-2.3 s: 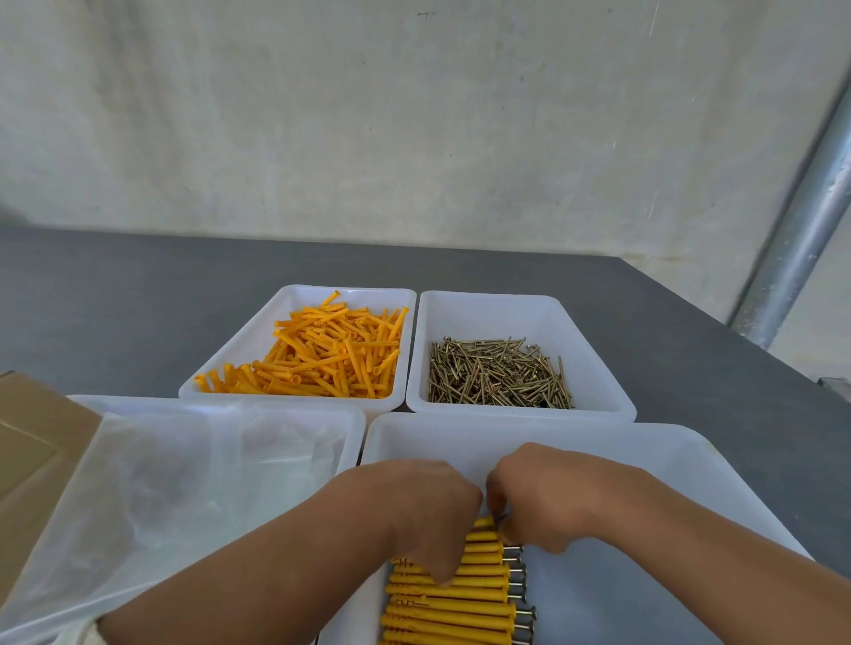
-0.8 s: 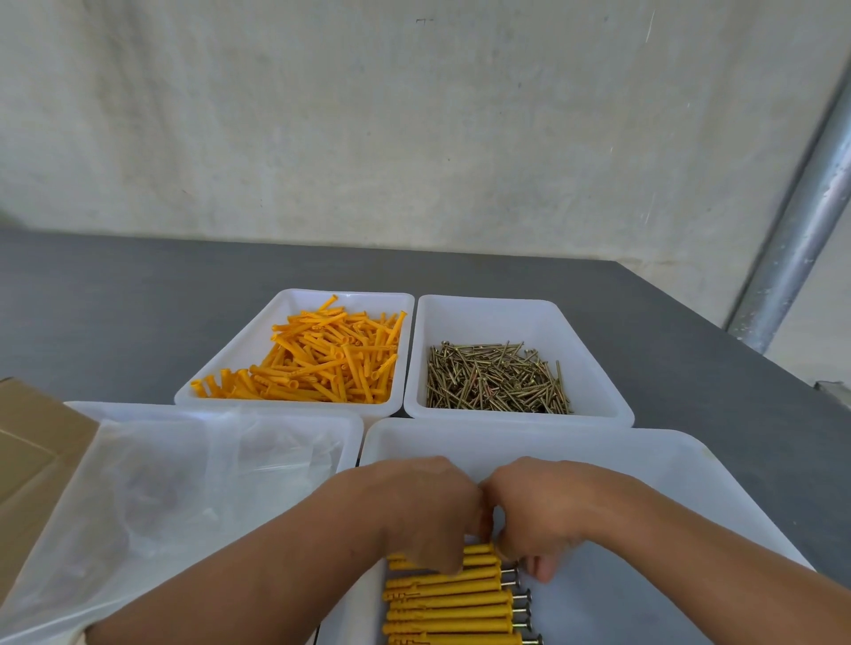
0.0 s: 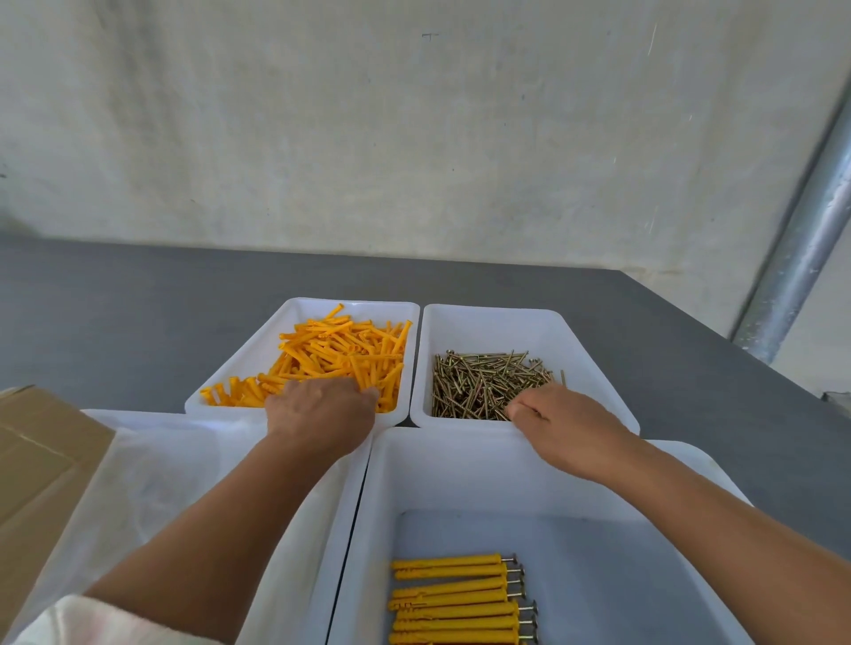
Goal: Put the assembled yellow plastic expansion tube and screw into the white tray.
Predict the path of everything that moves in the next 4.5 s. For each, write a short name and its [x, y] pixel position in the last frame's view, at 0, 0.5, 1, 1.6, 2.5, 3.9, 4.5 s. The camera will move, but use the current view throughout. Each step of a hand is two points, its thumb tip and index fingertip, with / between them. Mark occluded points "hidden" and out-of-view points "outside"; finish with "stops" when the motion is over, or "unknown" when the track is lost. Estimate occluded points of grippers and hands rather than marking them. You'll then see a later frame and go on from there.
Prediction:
yellow expansion tube: hidden hidden hidden [396, 356] [407, 368] [418, 367] [429, 384]
metal screw: hidden hidden hidden [515, 369] [485, 358] [473, 371] hidden
left hand: [368, 384]/[353, 413] [369, 379]/[357, 407] [367, 368]/[379, 349] [374, 324]/[378, 332] [383, 350]/[390, 350] [392, 352]/[398, 357] [411, 359]/[411, 365]
right hand: [515, 400]/[524, 435] [486, 392]/[513, 439] [488, 392]/[529, 435] [516, 353]/[503, 343] [509, 336]/[509, 326] [478, 359]/[467, 369] [466, 401]/[461, 407]

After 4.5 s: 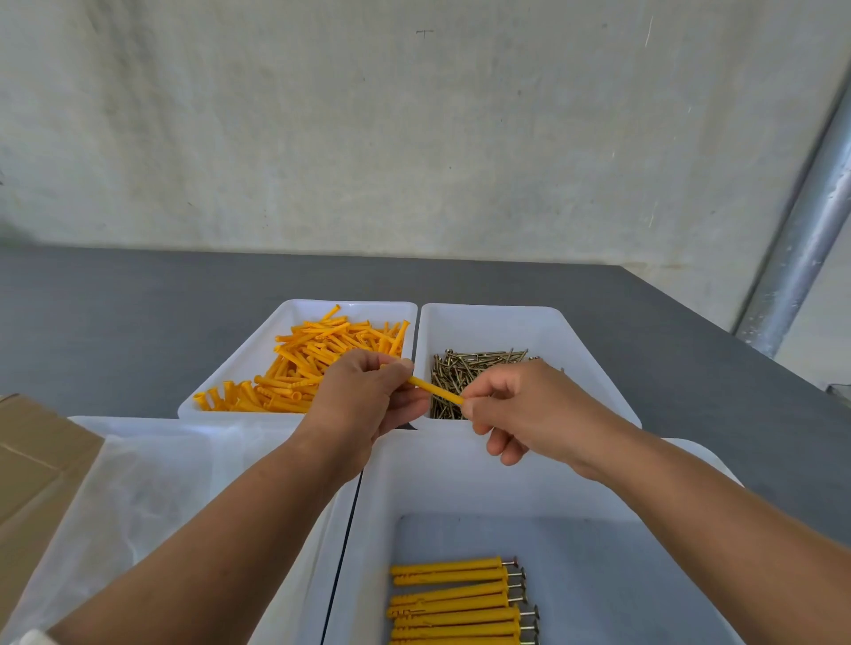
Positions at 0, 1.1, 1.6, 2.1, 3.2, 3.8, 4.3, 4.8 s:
yellow expansion tube: [425, 386] [446, 552] stops
yellow expansion tube: hidden hidden hidden hidden hidden [359, 322] [397, 374] [418, 363]
metal screw: hidden hidden hidden hidden hidden [504, 350] [501, 368] [468, 354]
left hand: [407, 361]/[407, 366] [377, 354]/[378, 362] [355, 372]/[371, 369] [396, 383]/[383, 413] [392, 372]/[372, 397] [370, 320]/[369, 350] [391, 342]/[401, 356] [429, 358]/[441, 346]
right hand: [464, 403]/[458, 409] [498, 532]/[499, 534] [472, 394]/[474, 414] [458, 395]/[487, 436] [469, 393]/[501, 433] [499, 359]/[484, 340] [499, 364]/[500, 321] [483, 353]/[458, 347]

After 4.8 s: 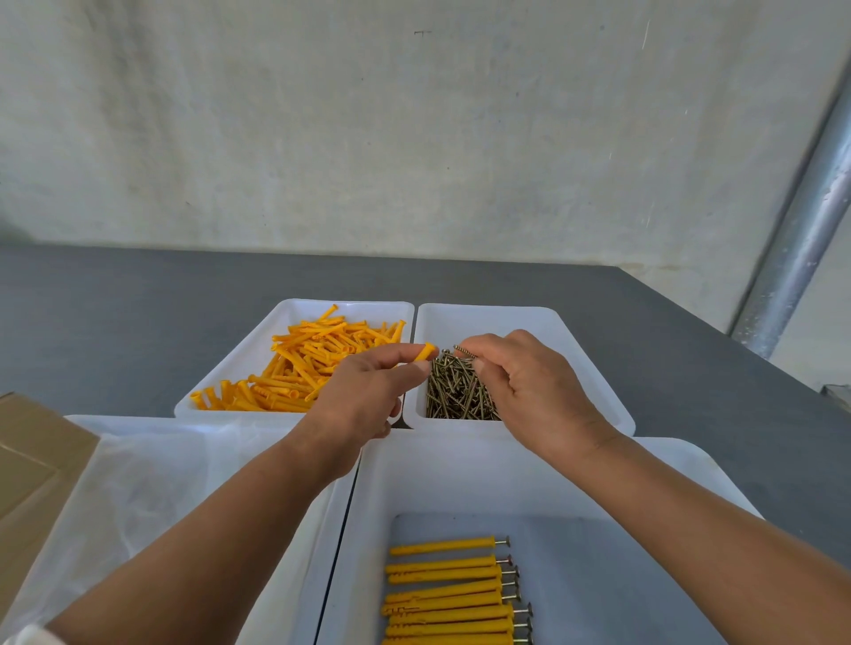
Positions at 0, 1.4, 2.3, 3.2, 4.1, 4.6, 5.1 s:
yellow expansion tube: [414, 363] [441, 406] [443, 519] [444, 537] [447, 547] stops
metal screw: [464, 354] hidden hidden hidden [506, 543] stops
yellow expansion tube: hidden hidden hidden hidden hidden [339, 333] [386, 364]
left hand: [424, 358]/[437, 346] [435, 408]/[444, 390] [355, 372]/[339, 378] [360, 384]/[339, 415] [339, 363]/[350, 352] [346, 332]/[358, 328] [358, 338]/[352, 336]
right hand: [479, 353]/[454, 347] [440, 399]/[430, 385] [497, 504]/[498, 513] [495, 501]/[481, 518] [451, 444]/[436, 454] [481, 392]/[517, 438] [479, 393]/[531, 434]

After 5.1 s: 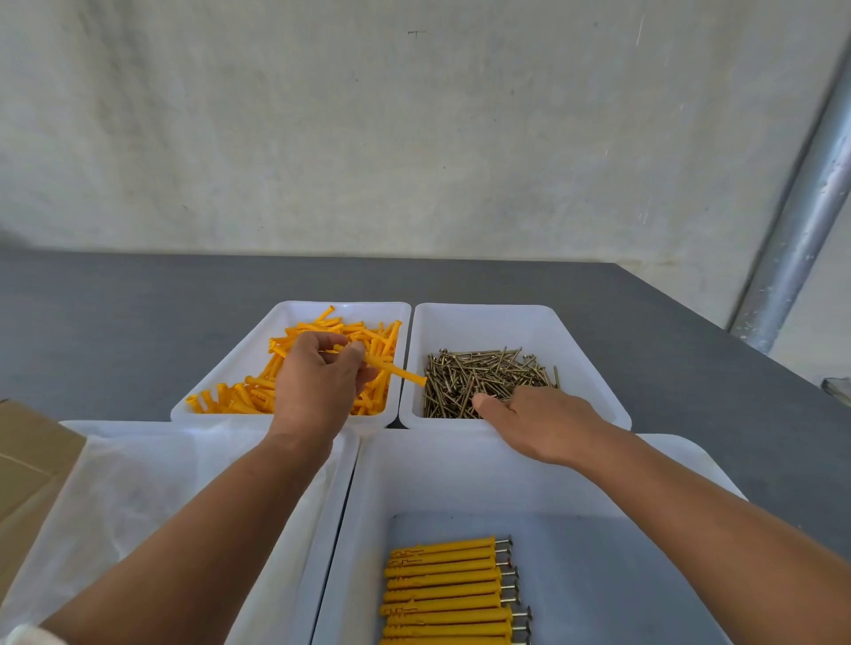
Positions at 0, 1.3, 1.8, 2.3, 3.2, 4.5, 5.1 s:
yellow expansion tube: [380, 364] [388, 372] [384, 368] [395, 370] [422, 381] [435, 535] [440, 536]
metal screw: hidden [475, 358] [439, 372] [450, 385] hidden hidden hidden
left hand: [352, 339]/[347, 337] [359, 351]/[362, 353] [356, 354]/[362, 356] [364, 352]/[370, 355] [410, 364]/[410, 367] [375, 362]/[374, 360] [377, 368]/[375, 375]
right hand: [475, 392]/[527, 432] [482, 363]/[464, 353] [461, 368]/[437, 365] [460, 378]/[444, 374] [443, 388]/[437, 387] [473, 502]/[465, 507] [439, 497]/[458, 505]

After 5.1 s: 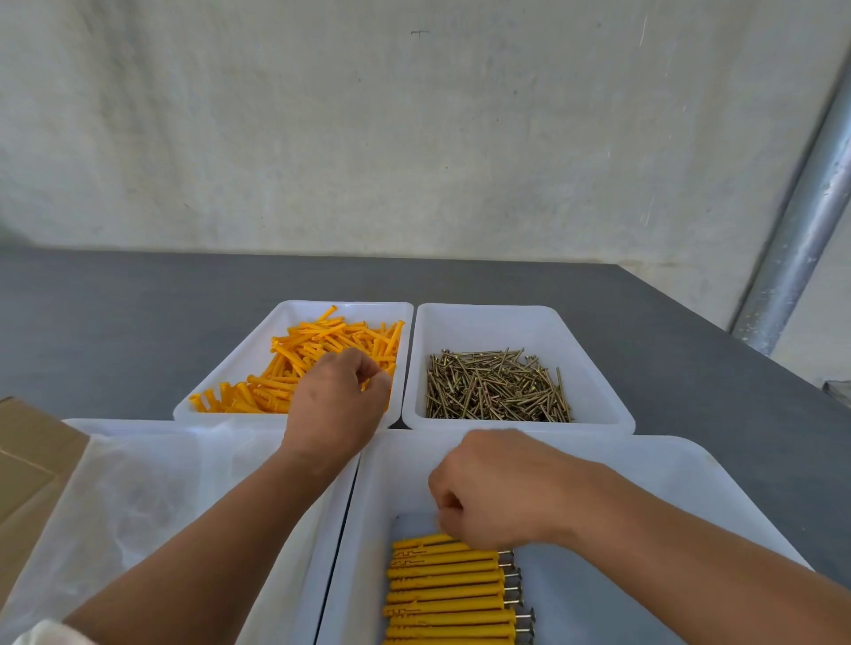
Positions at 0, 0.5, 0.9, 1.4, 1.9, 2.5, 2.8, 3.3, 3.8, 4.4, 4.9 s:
yellow expansion tube: hidden hidden hidden hidden hidden [382, 347] [395, 349] [388, 364] [389, 365] [386, 359] [401, 365]
metal screw: hidden hidden hidden hidden [510, 375] [504, 361] [493, 351] [492, 341] [476, 344] [464, 350] [459, 373]
left hand: [381, 368]/[379, 375] [406, 383]/[380, 408] [408, 389]/[376, 431] [409, 390]/[368, 435] [397, 381]/[376, 387] [383, 347]/[390, 333] [391, 330]/[397, 319] [372, 349]/[370, 348] [377, 352]/[384, 352] [371, 347]/[377, 348] [387, 348]/[389, 353]
right hand: [443, 498]/[462, 506] [481, 374]/[513, 426] [466, 395]/[494, 435] [476, 390]/[532, 435] [512, 373]/[493, 365] [505, 363]/[485, 342] [493, 360]/[479, 317] [508, 324]/[507, 306] [502, 323]/[502, 313] [491, 336]/[486, 337] [468, 371]/[462, 364]

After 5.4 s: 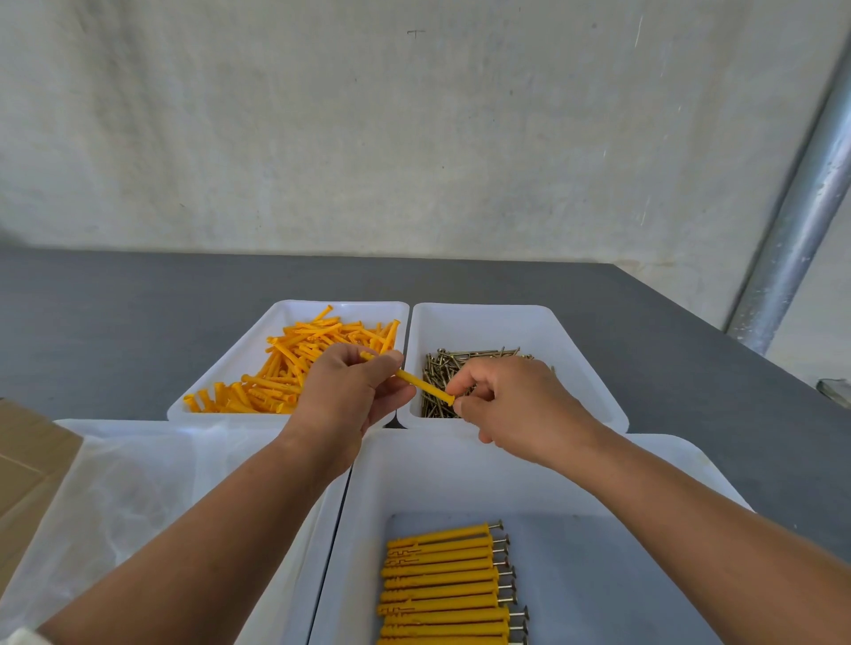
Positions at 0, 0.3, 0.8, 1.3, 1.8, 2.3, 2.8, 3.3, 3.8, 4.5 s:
yellow expansion tube: [410, 379] [412, 418] [443, 540] [443, 564] [435, 518] [434, 528] stops
left hand: [396, 351]/[388, 360] [374, 332]/[370, 345] [363, 347]/[361, 357] [367, 358]/[363, 356] [368, 360]/[362, 357] [369, 362]/[363, 357] [370, 363]/[364, 358] [358, 374]/[358, 370] [384, 380]/[367, 404] [378, 381]/[357, 418]
right hand: [455, 394]/[441, 394] [465, 430]/[449, 430] [522, 487]/[493, 492] [505, 498]/[479, 498] [502, 489]/[488, 492] [500, 487]/[497, 500] [493, 505]/[487, 509] [449, 442]/[475, 458] [467, 390]/[494, 436] [497, 399]/[506, 428]

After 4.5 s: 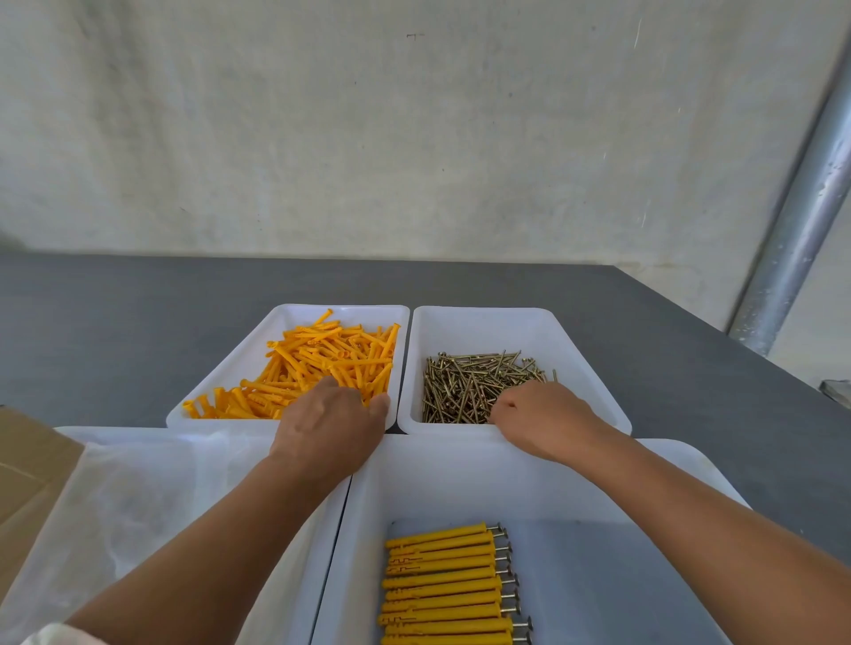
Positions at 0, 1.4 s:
left hand: [378, 386]/[357, 423] [357, 346]/[348, 342]
right hand: [498, 403]/[507, 433] [496, 368]/[485, 357]

